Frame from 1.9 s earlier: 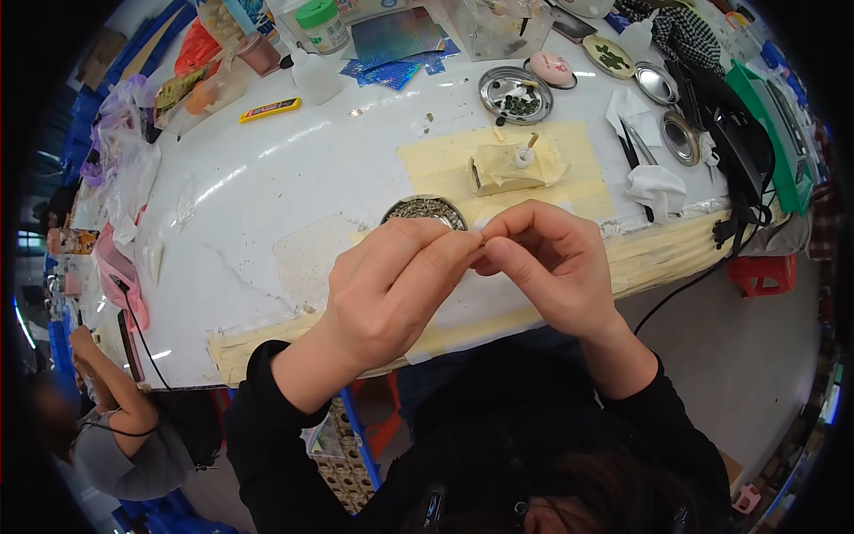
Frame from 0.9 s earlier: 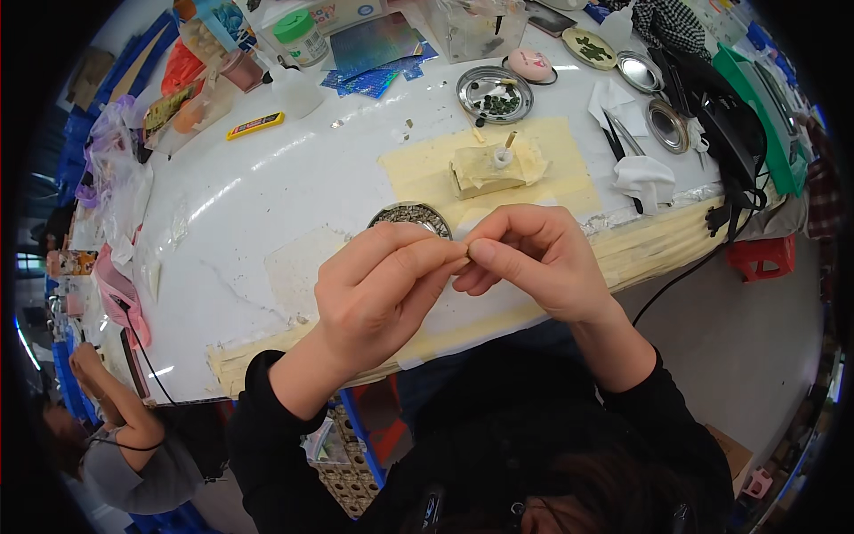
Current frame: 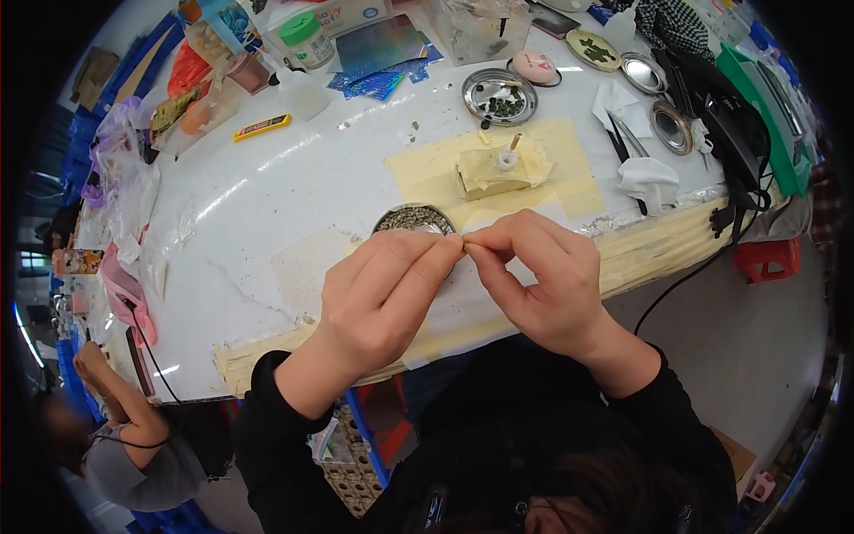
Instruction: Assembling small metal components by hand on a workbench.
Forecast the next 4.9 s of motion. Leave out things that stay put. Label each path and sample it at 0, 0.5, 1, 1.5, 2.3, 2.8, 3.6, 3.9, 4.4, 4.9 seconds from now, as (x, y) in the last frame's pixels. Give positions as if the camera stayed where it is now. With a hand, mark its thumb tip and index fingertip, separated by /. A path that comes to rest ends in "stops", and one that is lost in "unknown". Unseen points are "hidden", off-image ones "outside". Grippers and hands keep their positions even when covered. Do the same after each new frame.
small metal jewelry component: (463, 243) (462, 243) (472, 256) (458, 239) (472, 246) (460, 243) (466, 247) (475, 259) (469, 247) (463, 244)
left hand: (437, 253)/(448, 241) (439, 253)/(447, 240) (449, 261)/(460, 243) (437, 249)/(447, 237) (452, 255)/(459, 239) (439, 252)/(451, 237) (447, 255)/(456, 242) (452, 267)/(462, 252) (446, 254)/(454, 241) (442, 256)/(448, 239)
right hand: (475, 251)/(479, 242) (470, 253)/(472, 239) (486, 244)/(469, 253) (470, 249)/(476, 241) (484, 237)/(469, 244) (469, 252)/(472, 242) (471, 255)/(467, 250) (486, 247)/(472, 258) (475, 248)/(471, 243) (468, 257)/(469, 242)

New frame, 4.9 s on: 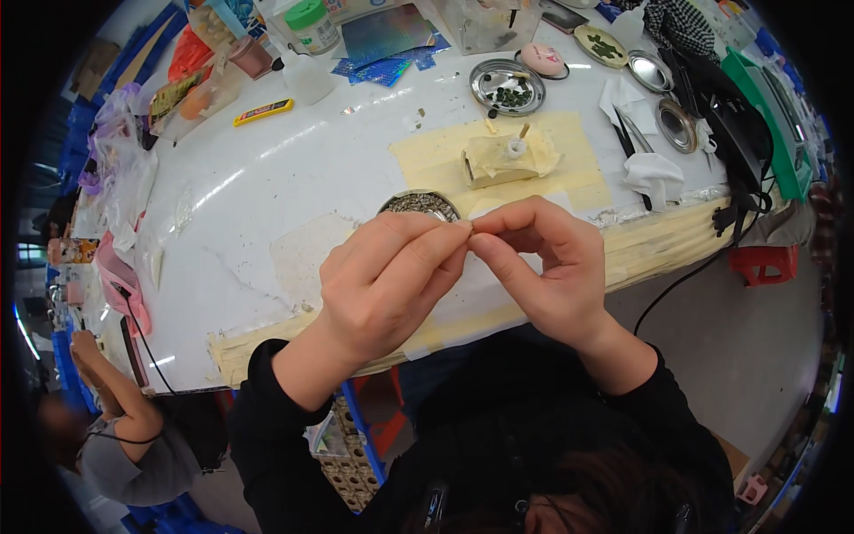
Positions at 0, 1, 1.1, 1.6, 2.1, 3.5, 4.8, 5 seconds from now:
right hand: (476, 244)/(478, 229) (477, 245)/(477, 225) (476, 248)/(479, 231) (493, 232)/(473, 242) (483, 233)/(492, 228) (481, 240)/(488, 233) (491, 234)/(479, 225) (479, 246)/(482, 229)

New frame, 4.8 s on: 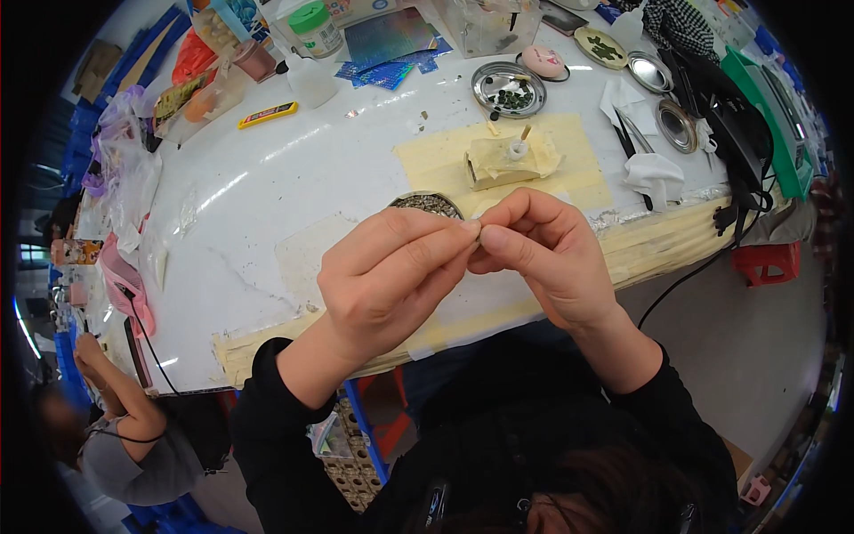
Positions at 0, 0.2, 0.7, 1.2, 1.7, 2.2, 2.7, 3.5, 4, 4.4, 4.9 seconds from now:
right hand: (494, 234)/(482, 225) (482, 246)/(485, 229) (497, 233)/(493, 203) (491, 232)/(494, 205) (484, 239)/(481, 232) (500, 226)/(485, 189) (483, 241)/(482, 199) (479, 233)/(484, 191) (491, 227)/(480, 189) (479, 233)/(477, 221) (481, 233)/(484, 186)

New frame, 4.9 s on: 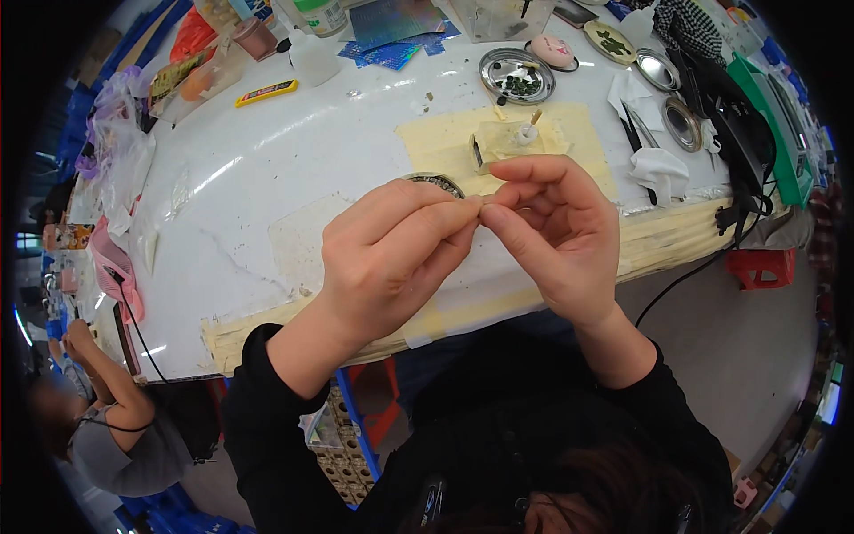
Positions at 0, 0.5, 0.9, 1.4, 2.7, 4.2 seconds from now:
right hand: (487, 217)/(492, 169) (505, 214)/(495, 166) (502, 218)/(503, 185) (491, 225)/(493, 177) (500, 220)/(501, 173) (493, 223)/(485, 188)

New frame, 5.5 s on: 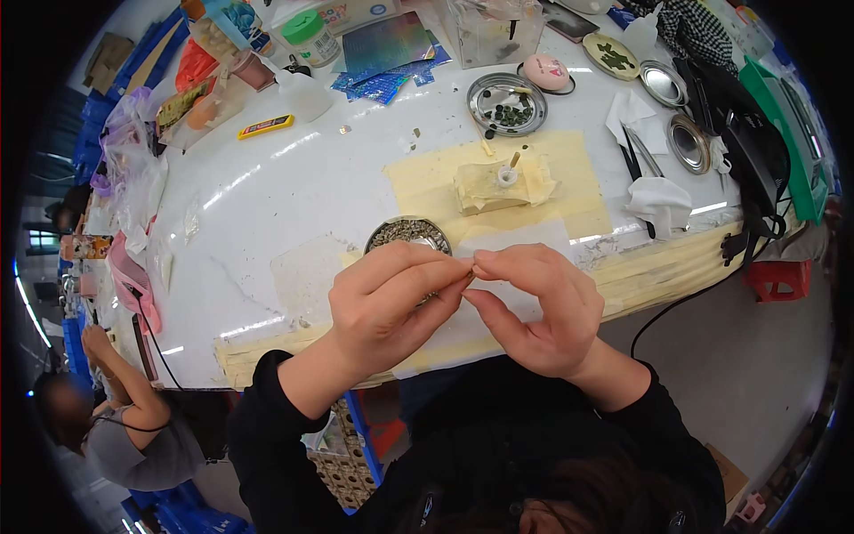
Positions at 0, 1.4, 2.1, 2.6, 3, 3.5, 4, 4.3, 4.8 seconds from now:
small metal jewelry component: hidden hidden (432, 220) (448, 256) (459, 260) (451, 262) (461, 270) (457, 265) (456, 256)
left hand: (457, 279)/(462, 264) (401, 279)/(403, 267) (414, 221)/(432, 208) (425, 245)/(445, 250) (443, 278)/(449, 252) (432, 266)/(434, 249) (439, 276)/(444, 261) (436, 272)/(443, 255) (435, 267)/(441, 253)
right hand: (477, 286)/(483, 252) (560, 247)/(561, 235) (532, 269)/(534, 260) (459, 257)/(463, 253) (470, 268)/(477, 260) (472, 269)/(472, 250) (473, 271)/(453, 263) (496, 239)/(495, 231) (522, 163)/(530, 152)

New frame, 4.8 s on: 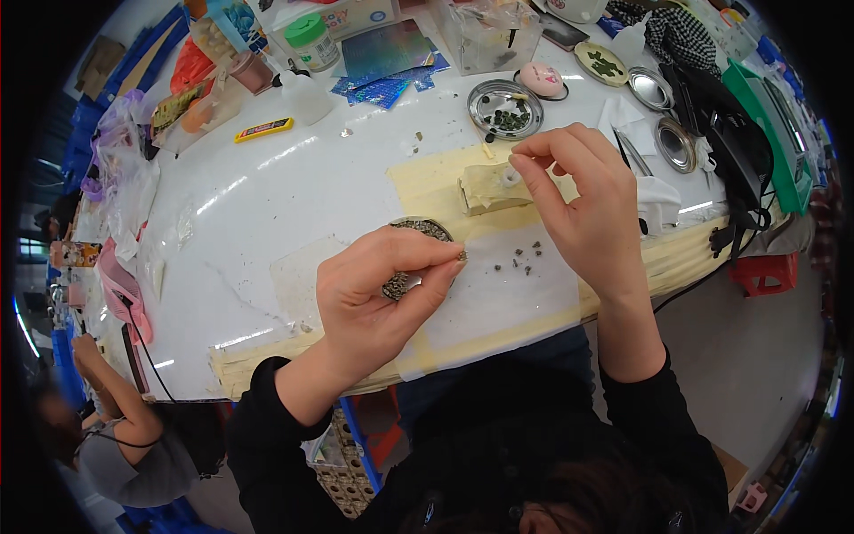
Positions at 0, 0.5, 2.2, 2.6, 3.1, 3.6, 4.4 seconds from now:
glue needle with tan handle: (515, 159) (527, 225) (517, 237) (517, 238) (546, 151) (525, 169) (525, 169)
right hand: (524, 165)/(531, 154) (539, 218)/(531, 206) (532, 229)/(524, 217) (531, 232)/(522, 219) (548, 149)/(558, 149) (474, 271)/(462, 265) (472, 264)/(473, 263)

